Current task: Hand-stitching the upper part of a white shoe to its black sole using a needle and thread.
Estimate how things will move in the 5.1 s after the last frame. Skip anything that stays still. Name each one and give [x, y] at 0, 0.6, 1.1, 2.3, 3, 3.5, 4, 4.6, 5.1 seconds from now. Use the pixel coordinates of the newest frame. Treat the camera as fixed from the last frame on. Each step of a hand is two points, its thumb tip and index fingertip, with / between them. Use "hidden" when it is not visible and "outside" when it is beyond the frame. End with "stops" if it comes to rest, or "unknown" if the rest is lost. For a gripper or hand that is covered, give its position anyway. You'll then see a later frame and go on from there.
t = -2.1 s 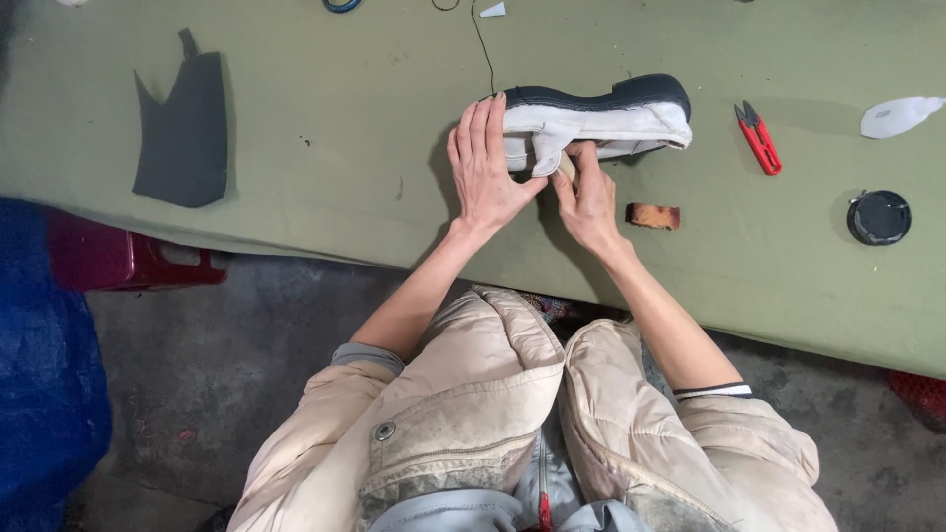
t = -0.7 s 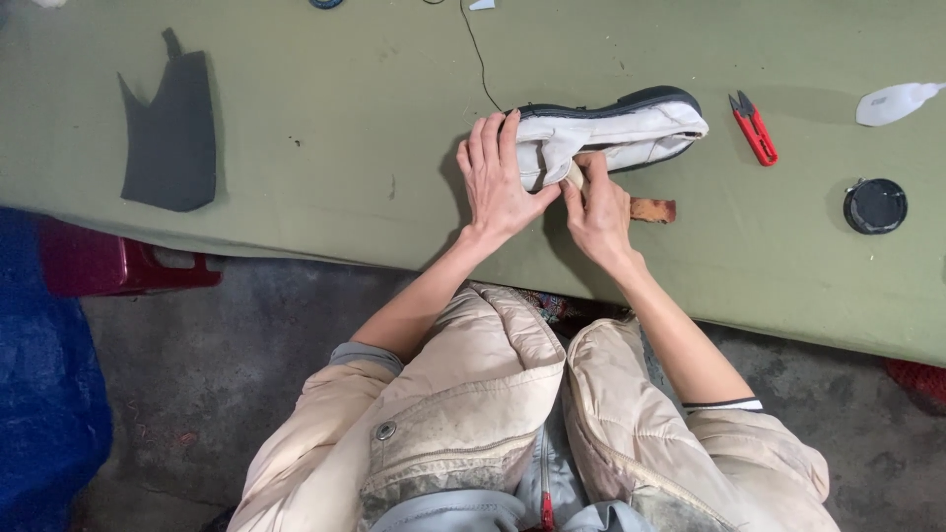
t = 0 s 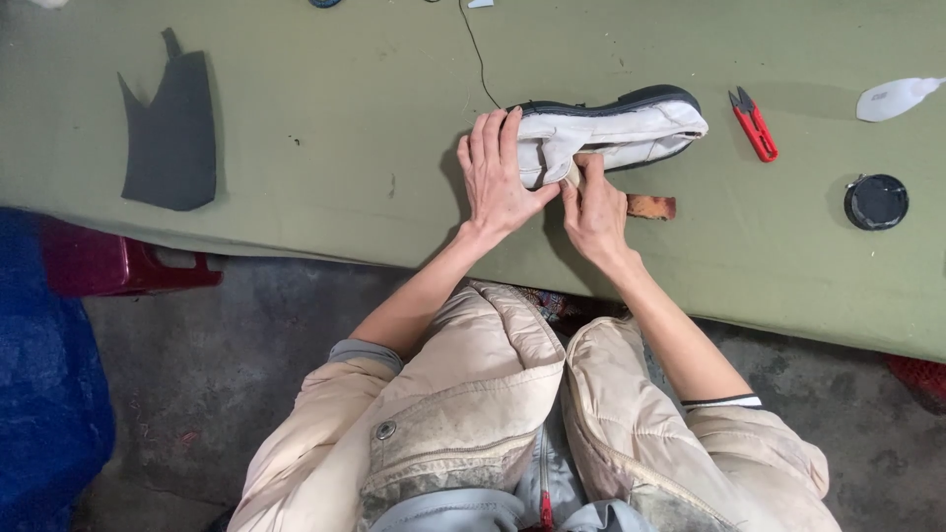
wooden-handled stitching awl: [573, 174] [581, 178] [582, 179] [587, 181] [591, 179] [593, 176] [587, 177] stops
left hand: [555, 184]/[518, 113] [554, 191]/[517, 121] [557, 192]/[521, 122] [557, 191]/[522, 127] stops
right hand: [566, 179]/[574, 161] [573, 186]/[578, 170] [574, 189]/[581, 171] [578, 190]/[578, 165] [580, 187]/[580, 166] [587, 184]/[584, 167] [578, 186]/[578, 171] [581, 188]/[578, 170] [576, 181]/[573, 171]

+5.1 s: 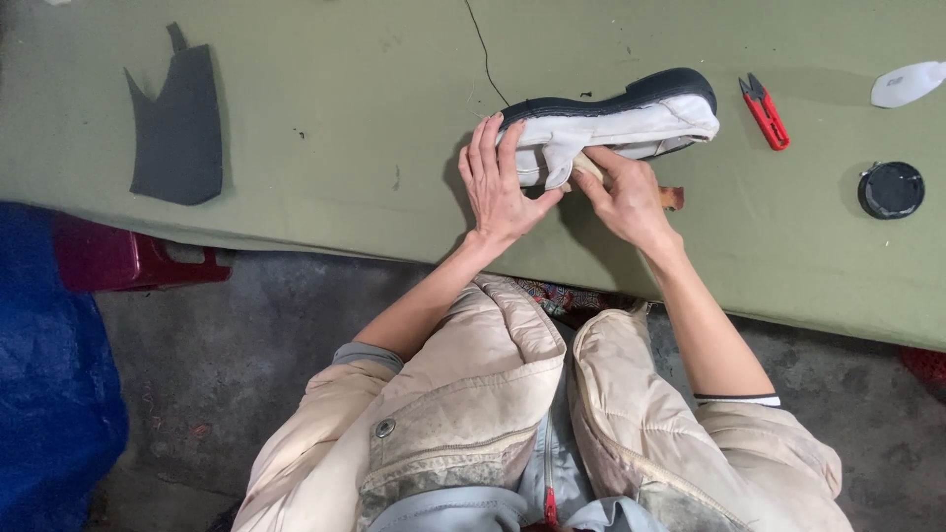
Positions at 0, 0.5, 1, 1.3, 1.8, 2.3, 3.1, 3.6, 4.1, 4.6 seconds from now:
white shoe with black sole: [605, 127] [603, 128] [603, 130] [602, 130] [602, 130] [604, 128] [596, 116] [597, 110] [598, 101] [596, 96]
wooden-handled stitching awl: [587, 167] [581, 172] [578, 174] [576, 176] [574, 176] [568, 161] [559, 140] hidden hidden hidden
left hand: [556, 185]/[522, 127] [558, 185]/[516, 119] [558, 186]/[518, 118] [556, 186]/[518, 115] [556, 185]/[521, 117] [554, 178]/[524, 110] [543, 154]/[522, 98] [537, 151]/[521, 95] [538, 144]/[518, 94] [537, 143]/[516, 93]
right hand: [579, 175]/[576, 164] [574, 177]/[568, 150] [573, 180]/[566, 149] [573, 181]/[567, 149] [572, 181]/[569, 147] [569, 174]/[568, 140] [555, 147]/[569, 136] [549, 141]/[563, 129] [556, 133]/[567, 121] [553, 134]/[563, 114]

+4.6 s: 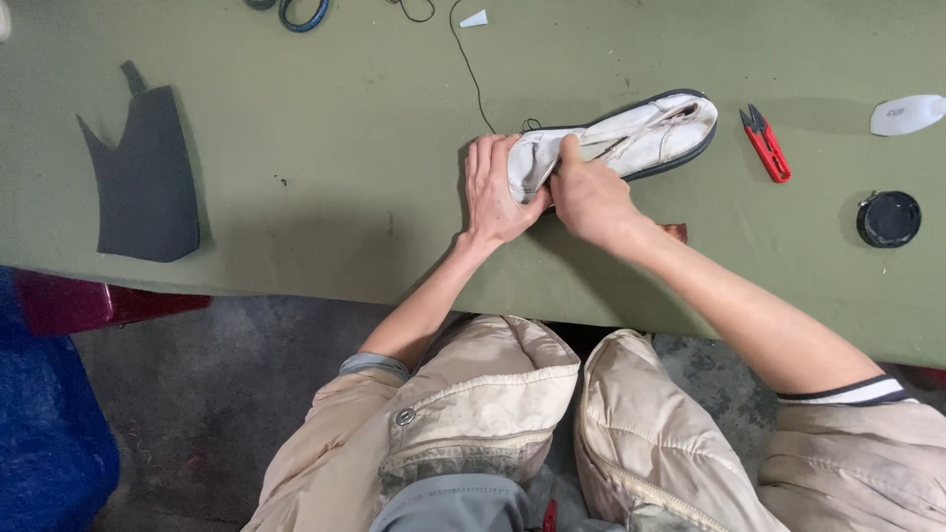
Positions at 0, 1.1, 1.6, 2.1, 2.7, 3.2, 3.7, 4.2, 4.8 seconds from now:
white shoe with black sole: [603, 143] [617, 167] stops
wooden-handled stitching awl: hidden [591, 220] [594, 221] [603, 218] [607, 224] [612, 226] stops
left hand: [542, 191]/[519, 142] [584, 229]/[551, 182] [579, 224]/[546, 179] [574, 220]/[546, 169] [546, 170]/[529, 154] [546, 162]/[536, 145] stops
right hand: [558, 182]/[567, 159] [583, 224]/[595, 205] [585, 225]/[599, 208] [592, 216]/[591, 204] [591, 222]/[603, 208] [591, 222]/[598, 211] [595, 213]/[597, 212] [606, 206]/[605, 217] [600, 221]/[585, 188]

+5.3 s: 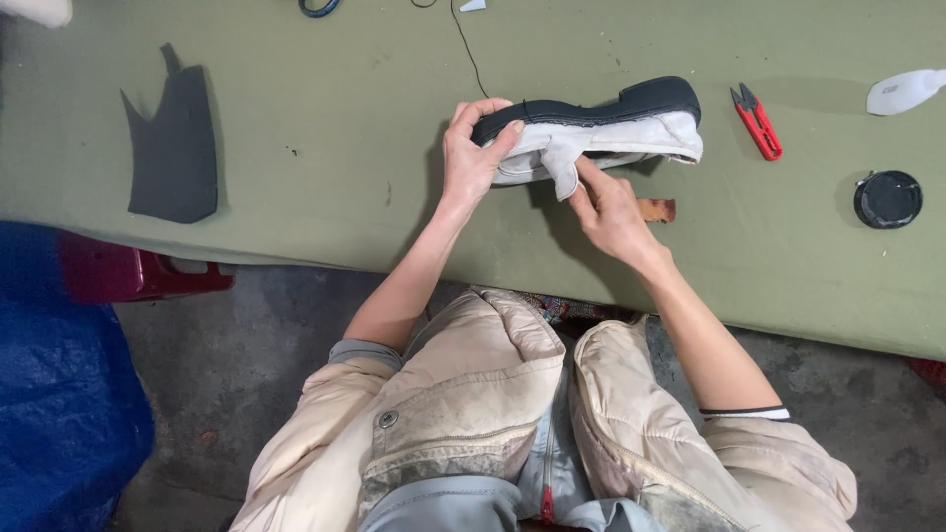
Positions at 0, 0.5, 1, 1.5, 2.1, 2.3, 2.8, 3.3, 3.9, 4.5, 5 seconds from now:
white shoe with black sole: [587, 132] [587, 132] [589, 131] [588, 130] [589, 130] [587, 128] [587, 127] [586, 134] [588, 135] [593, 138] [594, 150]
left hand: [518, 125]/[510, 111] [516, 127]/[508, 113] [518, 130]/[508, 109] [519, 126]/[507, 106] [513, 123]/[507, 103] [507, 114]/[507, 102] [506, 105]/[507, 96] [508, 108]/[508, 98] [508, 111]/[509, 102] [515, 122]/[516, 107] [522, 144]/[521, 120]
right hand: [572, 185]/[557, 155] [571, 178]/[549, 168] [582, 173]/[559, 157] [578, 173]/[558, 156] [576, 171]/[558, 154] [569, 160]/[560, 173] [572, 163]/[576, 162] [568, 170]/[580, 170] [569, 175]/[580, 177] [575, 191]/[582, 175] [585, 189]/[594, 211]

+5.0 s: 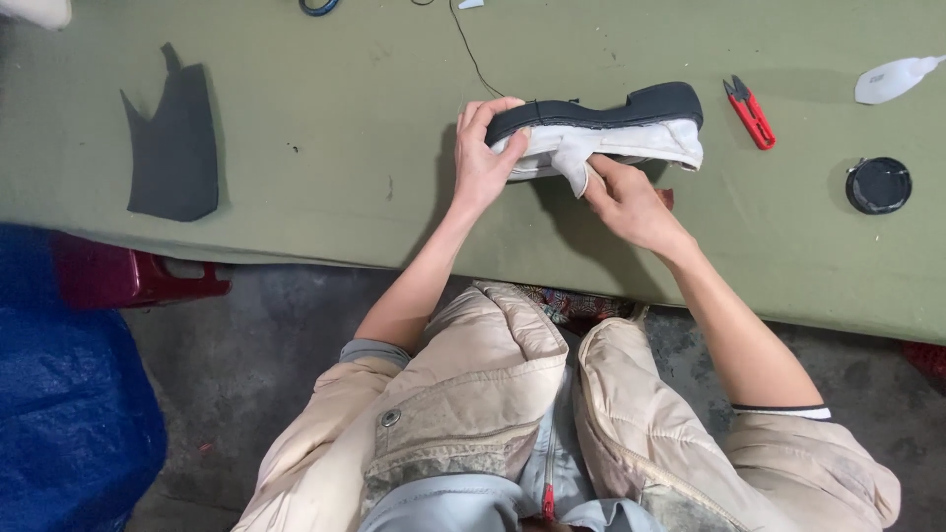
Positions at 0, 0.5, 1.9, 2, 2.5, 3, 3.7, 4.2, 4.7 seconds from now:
white shoe with black sole: [593, 136] [593, 127] [589, 116] [588, 110] [582, 100] [578, 95] [578, 103] [578, 106] [597, 110]
left hand: [522, 133]/[520, 109] [523, 132]/[513, 106] [507, 97]/[512, 82] [502, 84]/[510, 76] [498, 73]/[510, 75] [498, 63]/[512, 73] [525, 77]/[518, 76] [516, 74]/[518, 78] [522, 134]/[528, 104]
right hand: [585, 174]/[594, 196] [579, 169]/[554, 153] [567, 135]/[562, 144] [559, 118]/[568, 130] [555, 108]/[561, 99] [554, 102]/[561, 93] [569, 85]/[573, 98] [565, 100]/[569, 97] [583, 170]/[587, 145]

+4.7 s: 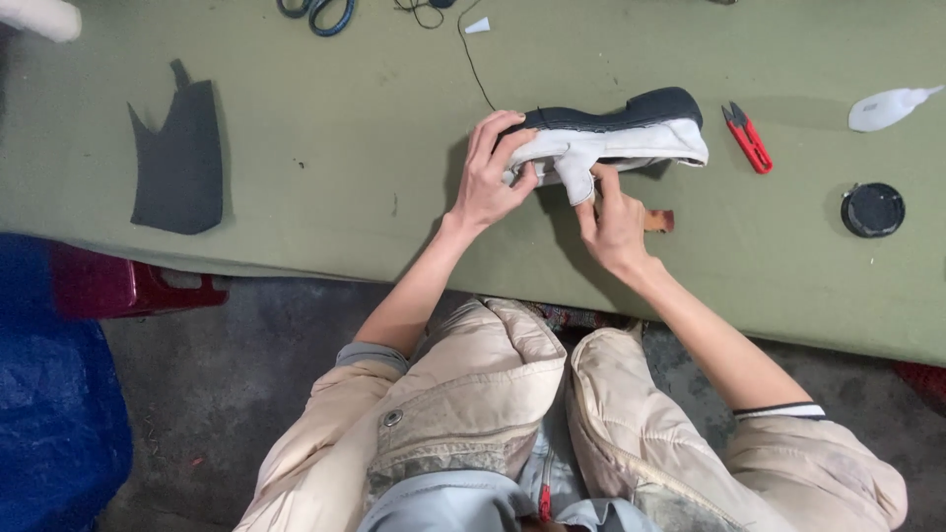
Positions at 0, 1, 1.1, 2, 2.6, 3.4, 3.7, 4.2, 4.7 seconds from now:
white shoe with black sole: [600, 139] [602, 136] [600, 138] [594, 141] [594, 136] [595, 138] [596, 135] [603, 133] [598, 168]
left hand: [527, 160]/[533, 133] [525, 167]/[526, 135] [529, 167]/[527, 135] [531, 138]/[523, 114] [526, 138]/[522, 116] [523, 143]/[519, 120] [520, 140]/[518, 117] [516, 134]/[518, 114] [512, 145]/[521, 145]
right hand: [586, 195]/[591, 171] [578, 186]/[578, 180] [578, 189]/[579, 180] [579, 195]/[576, 175] [592, 183]/[586, 173] [584, 186]/[580, 184] [575, 184]/[573, 182] [584, 185]/[579, 185] [581, 174]/[587, 184]

